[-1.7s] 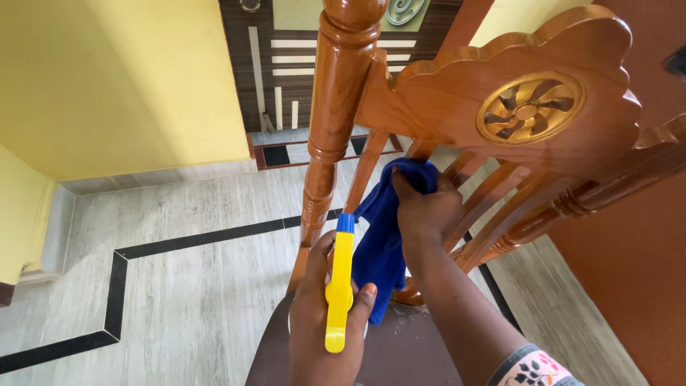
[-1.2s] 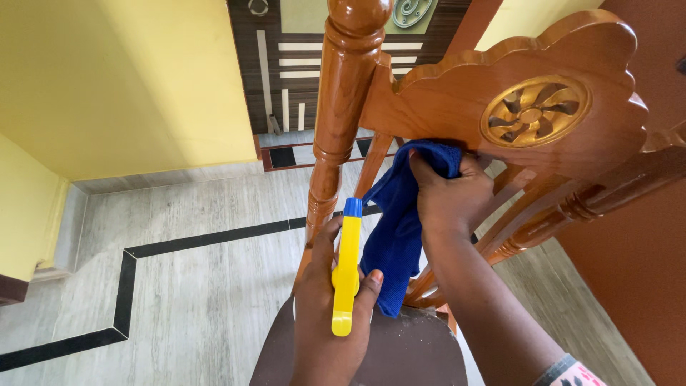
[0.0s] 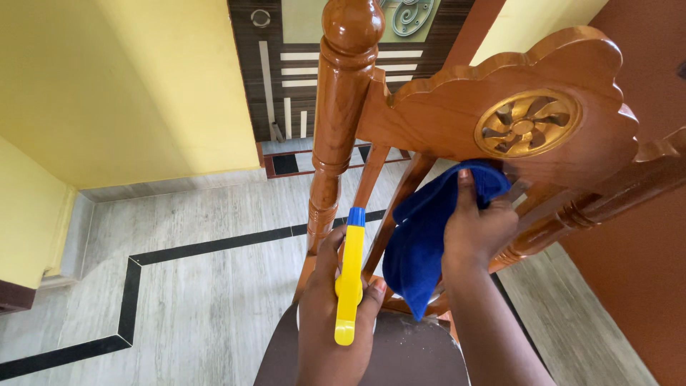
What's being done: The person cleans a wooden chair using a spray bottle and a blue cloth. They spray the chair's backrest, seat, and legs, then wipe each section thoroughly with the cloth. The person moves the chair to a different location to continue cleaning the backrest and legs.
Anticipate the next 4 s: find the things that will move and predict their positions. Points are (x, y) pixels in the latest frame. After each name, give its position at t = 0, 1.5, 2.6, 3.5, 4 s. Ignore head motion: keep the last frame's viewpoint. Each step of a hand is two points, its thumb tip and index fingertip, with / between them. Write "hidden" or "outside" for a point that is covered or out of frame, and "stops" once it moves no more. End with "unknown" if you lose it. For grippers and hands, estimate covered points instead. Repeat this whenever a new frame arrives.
white spray bottle with yellow head: (348, 287) (343, 297) (337, 301) (352, 305) (361, 309)
blue cloth: (426, 233) (404, 271) (382, 321) (378, 346) (378, 347)
left hand: (378, 283)/(348, 225) (372, 293)/(336, 228) (360, 316)/(346, 251) (360, 305)/(356, 259) (359, 304)/(367, 264)
right hand: (463, 173)/(470, 185) (424, 219)/(439, 214) (402, 271)/(407, 267) (387, 302)/(403, 293) (388, 286)/(400, 283)

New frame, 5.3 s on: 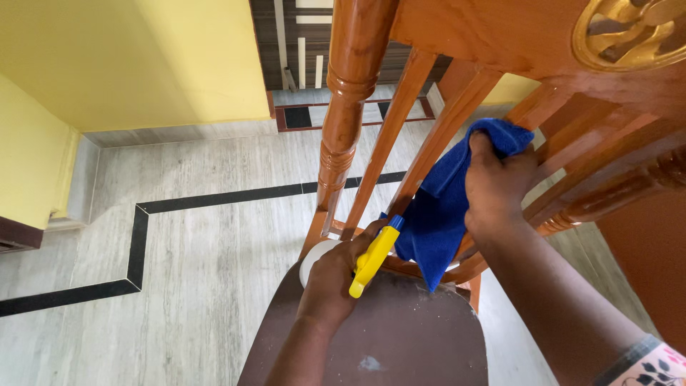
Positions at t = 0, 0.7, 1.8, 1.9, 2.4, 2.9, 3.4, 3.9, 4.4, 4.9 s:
blue cloth: (445, 206) (478, 172) (549, 221) (568, 224) (521, 201) (497, 211) (486, 217) (500, 200) (484, 220) (452, 258)
right hand: (477, 133)/(484, 131) (525, 89)/(534, 79) (668, 183)/(673, 193) outside (567, 122)/(601, 117) (567, 129)/(673, 150) (544, 138)/(552, 142) (582, 107)/(623, 89) (541, 142)/(542, 149) (485, 199)/(489, 202)

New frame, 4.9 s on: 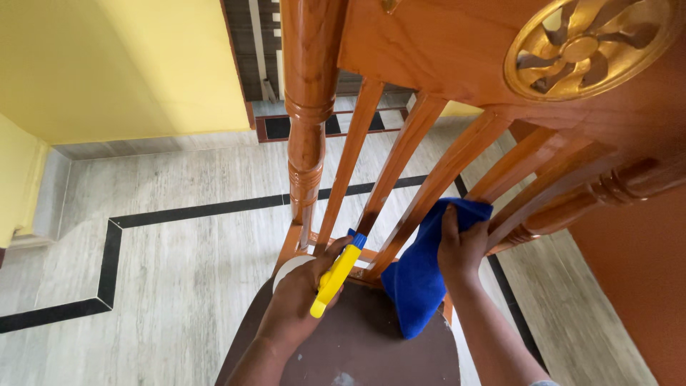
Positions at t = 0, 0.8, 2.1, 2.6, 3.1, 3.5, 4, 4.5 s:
white spray bottle with yellow head: (333, 280) (334, 285) (330, 274) (331, 261) (337, 245) (367, 237) (437, 236) (519, 225)
blue cloth: (421, 269) (389, 309) (380, 314) (425, 268) (457, 213) (466, 200) (494, 237) (533, 264)
left hand: (336, 289)/(346, 237) (337, 292)/(349, 246) (342, 289)/(344, 237) (346, 280)/(343, 220) (361, 272)/(342, 200) (390, 262)/(372, 187) (469, 275)/(449, 190) (517, 254)/(514, 194)
right hand: (450, 210)/(455, 213) (411, 259)/(408, 260) (412, 259)/(428, 259) (448, 212)/(464, 211) (494, 149)/(506, 140) (506, 132)/(515, 126) (540, 190)/(553, 184) (584, 236)/(574, 233)

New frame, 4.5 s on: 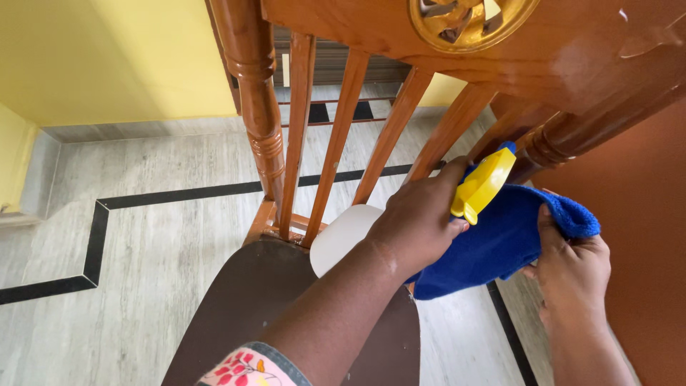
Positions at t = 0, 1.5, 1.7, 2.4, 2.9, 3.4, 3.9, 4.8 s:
white spray bottle with yellow head: (475, 193) (437, 182) (434, 180) (423, 185) (407, 202) (396, 217) (395, 235) (377, 261)
blue cloth: (497, 238) (484, 200) (482, 200) (454, 230) (444, 243) (432, 262) (430, 273) (415, 312)
left hand: (473, 221)/(471, 163) (446, 210)/(431, 149) (444, 203)/(431, 147) (429, 205)/(415, 146) (419, 215)/(401, 172) (407, 235)/(396, 184) (400, 254)/(389, 198) (386, 279)/(376, 222)
right hand: (545, 210)/(537, 208) (539, 117)/(556, 125) (527, 125)/(547, 143) (482, 163)/(512, 170) (467, 183)/(490, 188) (455, 203)/(474, 204) (454, 209)/(467, 207) (412, 278)/(430, 269)

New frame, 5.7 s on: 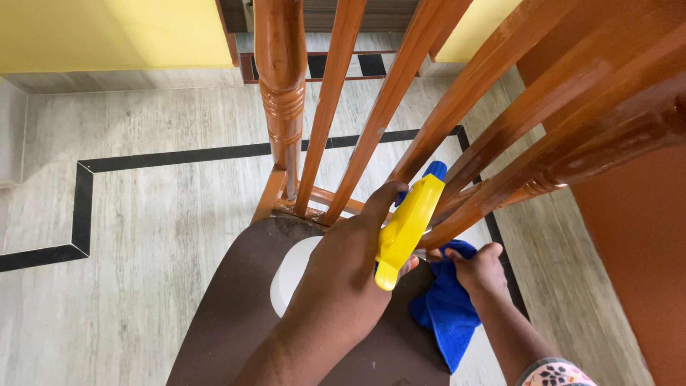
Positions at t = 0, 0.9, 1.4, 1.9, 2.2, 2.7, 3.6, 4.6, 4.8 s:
white spray bottle with yellow head: (401, 236) (406, 242) (395, 259) (396, 263) (385, 259) (372, 262) (343, 272) (306, 266) (304, 259)
blue cloth: (448, 306) (439, 337) (402, 352) (415, 351) (417, 354) (395, 366) (390, 364) (380, 329) (384, 330)
left hand: (415, 256)/(403, 186) (414, 260)/(408, 199) (404, 277)/(395, 216) (404, 284)/(393, 223) (393, 283)/(382, 222) (383, 283)/(369, 229) (353, 296)/(343, 235) (320, 289)/(306, 222) (320, 282)/(302, 213)
right hand: (449, 250)/(485, 252) (434, 289)/(434, 253) (399, 273)/(408, 253) (398, 276)/(398, 253) (403, 286)/(401, 258) (391, 310)/(398, 270) (377, 292)/(372, 275) (368, 268)/(362, 232) (373, 273)/(361, 239)

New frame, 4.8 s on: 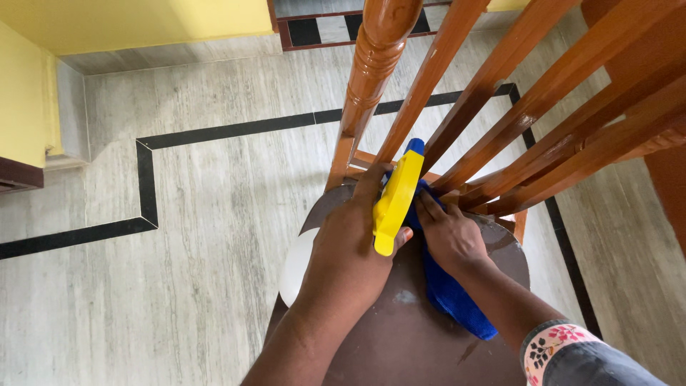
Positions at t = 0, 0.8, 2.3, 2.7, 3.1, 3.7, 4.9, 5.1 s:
white spray bottle with yellow head: (393, 208) (370, 214) (340, 221) (343, 232) (366, 278) (386, 315) (302, 354) (297, 360)
blue cloth: (446, 285) (429, 295) (383, 272) (394, 296) (433, 325) (462, 326) (480, 338) (459, 313)
left hand: (412, 230)/(390, 162) (390, 239)/(364, 169) (357, 243)/(341, 175) (362, 248)/(342, 183) (383, 298)/(364, 233) (388, 332)/(377, 289) (290, 367)/(293, 363) (285, 368)/(295, 330)
right hand: (433, 231)/(419, 198) (405, 239)/(388, 204) (347, 214)/(350, 171) (377, 255)/(373, 215) (428, 293)/(422, 257) (465, 292)/(471, 252) (477, 281)/(486, 263) (473, 268)/(480, 257)

